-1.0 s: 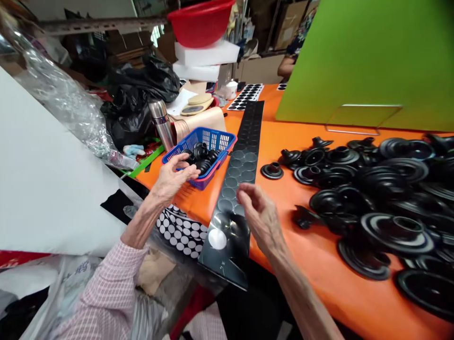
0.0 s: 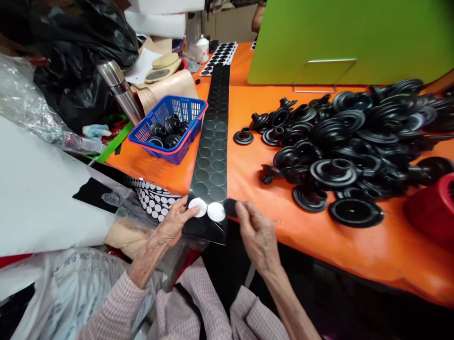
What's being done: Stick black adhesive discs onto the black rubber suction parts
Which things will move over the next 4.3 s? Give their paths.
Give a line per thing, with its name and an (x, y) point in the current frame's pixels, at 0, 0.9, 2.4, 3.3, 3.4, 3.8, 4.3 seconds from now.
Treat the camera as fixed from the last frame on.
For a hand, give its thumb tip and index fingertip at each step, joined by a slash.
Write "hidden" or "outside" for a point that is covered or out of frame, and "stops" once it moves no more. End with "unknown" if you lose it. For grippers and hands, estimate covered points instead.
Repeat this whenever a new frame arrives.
black rubber suction part: (268, 175) hidden (240, 205) (208, 167) (190, 130) hidden hidden
black adhesive disc: (230, 207) (286, 218) (241, 205) (207, 166) (188, 128) hidden hidden
right hand: (236, 207)/(230, 209) (302, 219)/(292, 221) (255, 204)/(251, 210) (213, 160)/(218, 171) (197, 123)/(203, 134) (210, 197)/(207, 192) (204, 203)/(207, 195)

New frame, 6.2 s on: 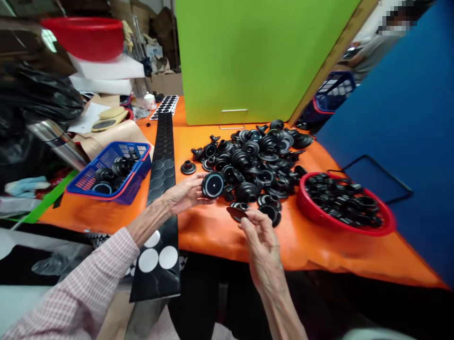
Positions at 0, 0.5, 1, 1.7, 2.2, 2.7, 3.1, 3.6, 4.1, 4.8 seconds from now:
black rubber suction part: (213, 185) (176, 227) (177, 235) (177, 236) (168, 234) (98, 166) hidden hidden hidden hidden
black adhesive disc: (236, 213) (177, 235) (172, 237) (172, 236) (163, 234) hidden hidden hidden hidden hidden
black adhesive disc: hidden hidden hidden hidden hidden (149, 237) (161, 238) (169, 230) (199, 234) (272, 239)
left hand: (211, 178)/(212, 179) (174, 233)/(177, 217) (173, 244)/(177, 222) (173, 238)/(179, 224) (164, 235)/(169, 224) (98, 179)/(103, 185) (156, 243)/(157, 238) (151, 246)/(154, 239) (198, 227)/(195, 232) (241, 212)/(243, 202)
right hand: (244, 218)/(244, 214) (190, 232)/(194, 233) (185, 232)/(185, 239) (186, 233)/(188, 238) (174, 231)/(182, 231) (127, 171)/(131, 173) (164, 248)/(166, 236) (179, 230)/(176, 236) (203, 233)/(202, 229) (279, 243)/(275, 242)

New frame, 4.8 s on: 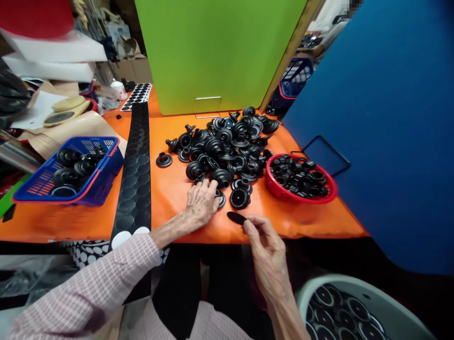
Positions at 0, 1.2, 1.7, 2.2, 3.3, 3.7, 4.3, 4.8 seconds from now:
black rubber suction part: (219, 198) (160, 226) (160, 225) (157, 228) hidden hidden hidden hidden
black adhesive disc: (237, 218) (146, 230) (146, 229) (143, 230) hidden hidden hidden hidden
black adhesive disc: (115, 222) (115, 222) (115, 222) (115, 222) (115, 222) (121, 223) (150, 220) (168, 214)
left hand: (215, 198)/(216, 188) (145, 225)/(156, 218) (145, 224)/(158, 217) (148, 226)/(153, 222) (117, 232)/(118, 233) (121, 232)/(129, 227) (152, 217)/(151, 220) (191, 205)/(190, 202)
right hand: (244, 221)/(242, 221) (162, 223)/(165, 227) (162, 223)/(165, 227) (160, 226)/(159, 231) (136, 235)/(135, 226) (125, 226)/(126, 223) (159, 227)/(157, 220) (244, 199)/(260, 191)

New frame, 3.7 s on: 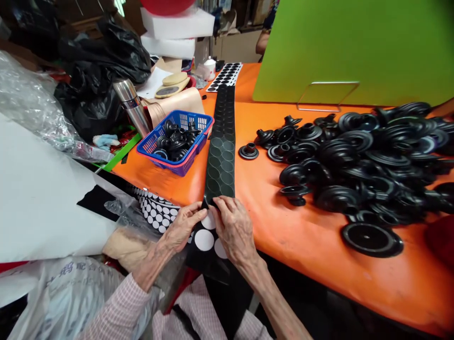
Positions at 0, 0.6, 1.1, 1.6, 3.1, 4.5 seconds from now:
black rubber suction part: (372, 239) (372, 239) (371, 236) (259, 221) (245, 224) (205, 157)
black adhesive disc: (210, 201) (257, 217) (285, 220) (319, 224) (250, 225) (203, 153)
left hand: (211, 211)/(215, 209) (262, 215)/(250, 215) (317, 222)/(296, 213) (274, 223)/(257, 219) (251, 234)/(251, 212) (194, 156)/(190, 150)
right hand: (212, 205)/(209, 202) (261, 227)/(255, 217) (416, 251)/outside (326, 232)/(319, 229) (265, 225)/(259, 233) (210, 146)/(214, 159)

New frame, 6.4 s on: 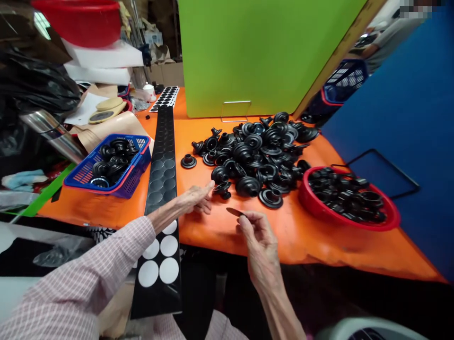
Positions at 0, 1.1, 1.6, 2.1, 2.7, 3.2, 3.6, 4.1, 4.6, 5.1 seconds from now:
black rubber suction part: (222, 191) (190, 220) (189, 220) (188, 220) (183, 221) (178, 216) (172, 221) (172, 222) (174, 214) (160, 184)
black adhesive disc: (235, 212) (184, 222) (183, 221) (181, 221) (176, 221) hidden hidden hidden hidden hidden
left hand: (219, 185)/(213, 195) (187, 226)/(192, 211) (188, 229)/(194, 215) (188, 224)/(194, 215) (182, 220)/(187, 212) (173, 210)/(179, 214) (174, 215)/(183, 214) (172, 215)/(183, 217) (178, 225)/(178, 210) (153, 184)/(164, 184)
right hand: (241, 216)/(240, 219) (201, 218)/(201, 224) (198, 218)/(199, 224) (198, 219)/(198, 224) (194, 222)/(192, 226) (182, 227)/(180, 218) (176, 223)/(185, 222) (180, 218)/(183, 209) (177, 217)/(181, 212) (183, 189)/(183, 183)

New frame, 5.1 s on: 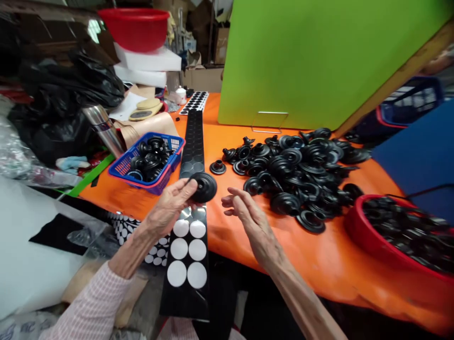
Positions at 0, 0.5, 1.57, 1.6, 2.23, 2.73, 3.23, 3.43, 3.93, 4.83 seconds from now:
long black strip of adhesive discs: (192, 170) (192, 170) (192, 170) (192, 170) (198, 177) stops
black rubber suction part: (202, 187) (207, 201) (147, 149) (147, 149) hidden hidden hidden hidden hidden hidden
black rubber suction part: (253, 186) (253, 186) (253, 186) (253, 186) (253, 186) (253, 186) (253, 186) (253, 185) (237, 191) (219, 225)
black adhesive disc: hidden hidden (179, 211) (179, 211) (192, 220) (214, 217) (255, 216) (265, 228) (259, 225) (243, 236)
left hand: (201, 187)/(205, 187) (215, 210)/(206, 199) unknown
right hand: (228, 196)/(221, 189) (218, 210)/(215, 200) (202, 222)/(203, 214) (202, 224)/(202, 216) (199, 230)/(195, 218) (218, 224)/(208, 221) (270, 216)/(265, 221) (279, 229)/(276, 231) (276, 232)/(270, 230) (255, 234)/(253, 238)

